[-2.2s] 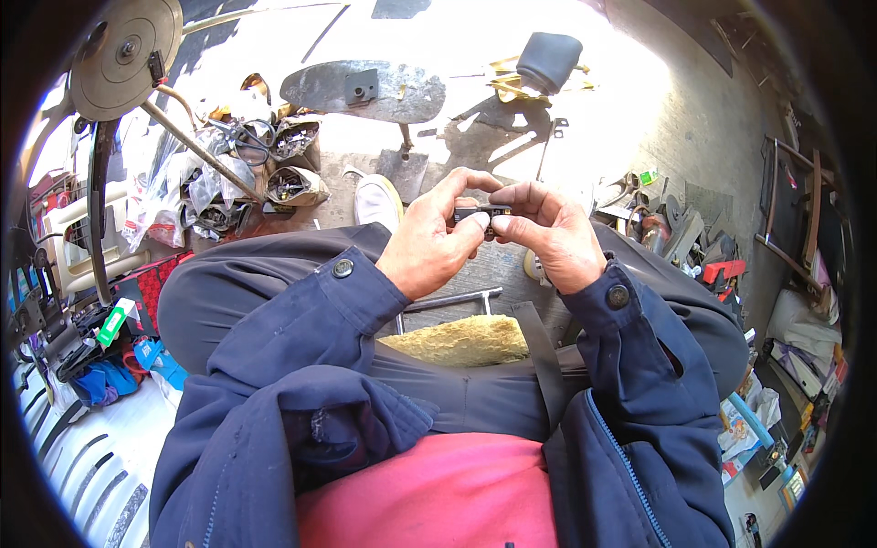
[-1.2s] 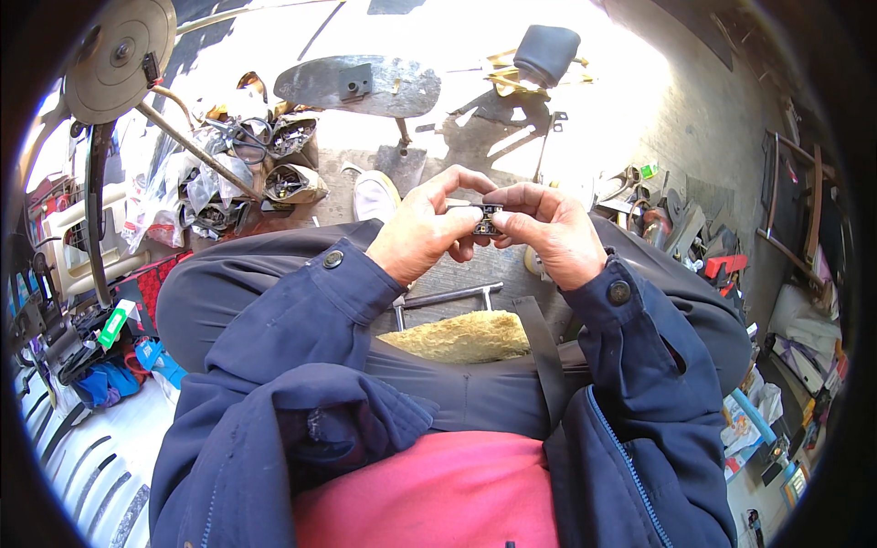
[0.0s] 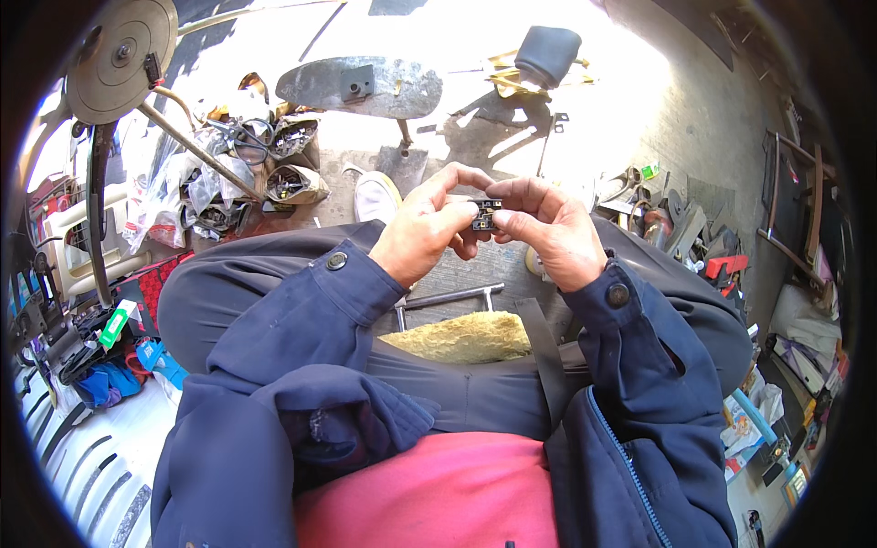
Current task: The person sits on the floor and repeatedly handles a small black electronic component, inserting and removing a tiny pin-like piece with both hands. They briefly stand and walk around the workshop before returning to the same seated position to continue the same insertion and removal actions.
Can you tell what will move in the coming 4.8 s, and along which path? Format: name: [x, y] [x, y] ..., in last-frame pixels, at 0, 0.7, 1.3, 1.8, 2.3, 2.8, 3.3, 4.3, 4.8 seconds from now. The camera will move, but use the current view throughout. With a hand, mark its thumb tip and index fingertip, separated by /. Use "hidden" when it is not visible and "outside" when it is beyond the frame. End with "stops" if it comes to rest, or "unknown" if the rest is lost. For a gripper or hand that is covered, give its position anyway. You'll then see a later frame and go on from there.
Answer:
small black buckle-like component: [482, 215] [484, 215] [484, 219] [478, 209] [494, 213] [492, 207] [477, 195] stops
left hand: [473, 206]/[489, 189] [475, 206]/[487, 191] [478, 213]/[490, 196] [470, 212]/[483, 184] [479, 229]/[509, 189] [474, 224]/[509, 187] [469, 208]/[492, 177] [458, 192]/[476, 181] [459, 193]/[480, 181]

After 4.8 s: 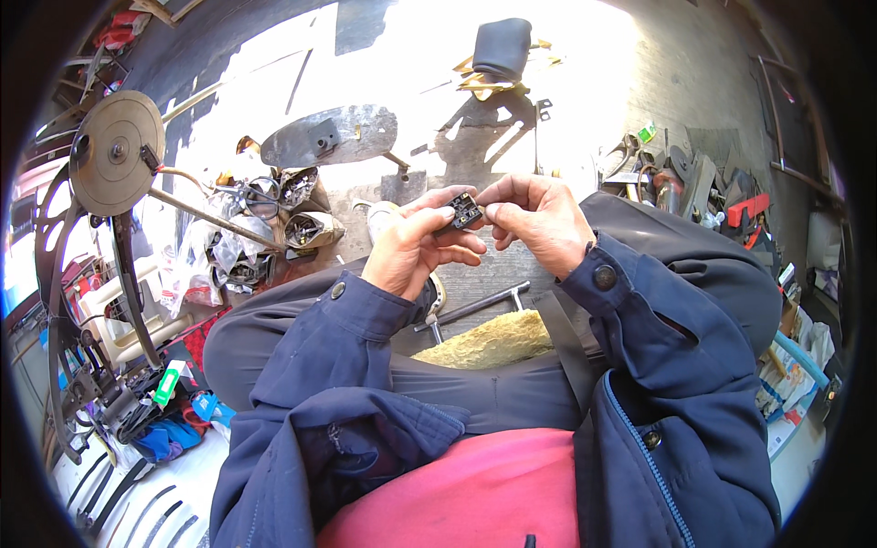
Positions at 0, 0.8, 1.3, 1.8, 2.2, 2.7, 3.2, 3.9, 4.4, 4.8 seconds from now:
left hand: [447, 210]/[468, 192] [454, 215]/[477, 195] [451, 213]/[476, 195] [454, 215]/[476, 195] [453, 217]/[474, 191] [452, 222]/[471, 191] [450, 222]/[467, 187] [457, 224]/[471, 187] stops

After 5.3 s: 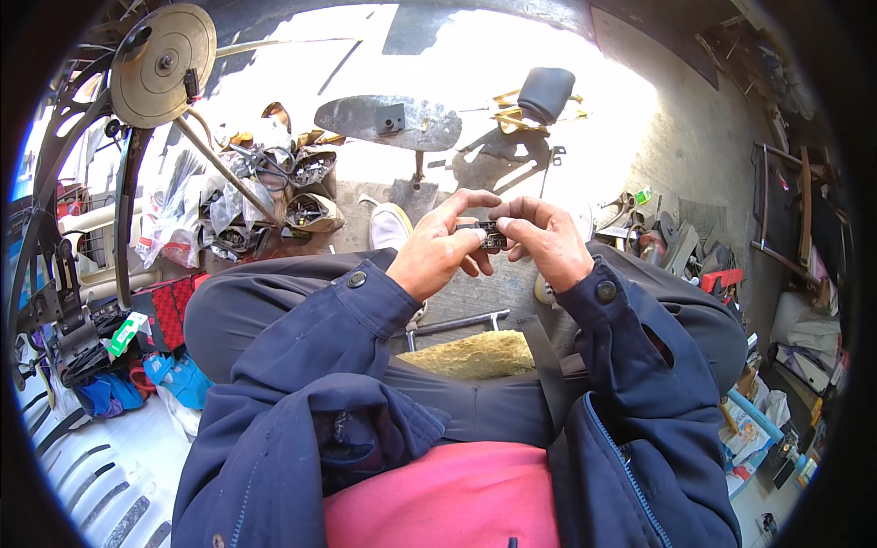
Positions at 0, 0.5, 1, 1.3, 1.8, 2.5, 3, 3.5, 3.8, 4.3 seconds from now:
small black buckle-like component: [488, 236] [490, 236] [489, 236] [482, 232] [474, 225] [458, 134] [442, 123] stops
left hand: [479, 235]/[496, 204] [479, 237]/[496, 207] [480, 232]/[493, 208] [486, 233]/[497, 210] [488, 219]/[498, 191] [507, 254]/[514, 229] [512, 253]/[523, 228] [293, 295]/[277, 280] [269, 357]/[258, 349] [304, 343]/[273, 338]
right hand: [504, 221]/[494, 219] [504, 223]/[493, 220] [501, 224]/[490, 221] [501, 228]/[491, 224] [507, 211]/[500, 207] [517, 114]/[509, 109] [514, 93]/[509, 86] [534, 80]/[520, 77] [540, 97]/[531, 94] [547, 121]/[536, 105]

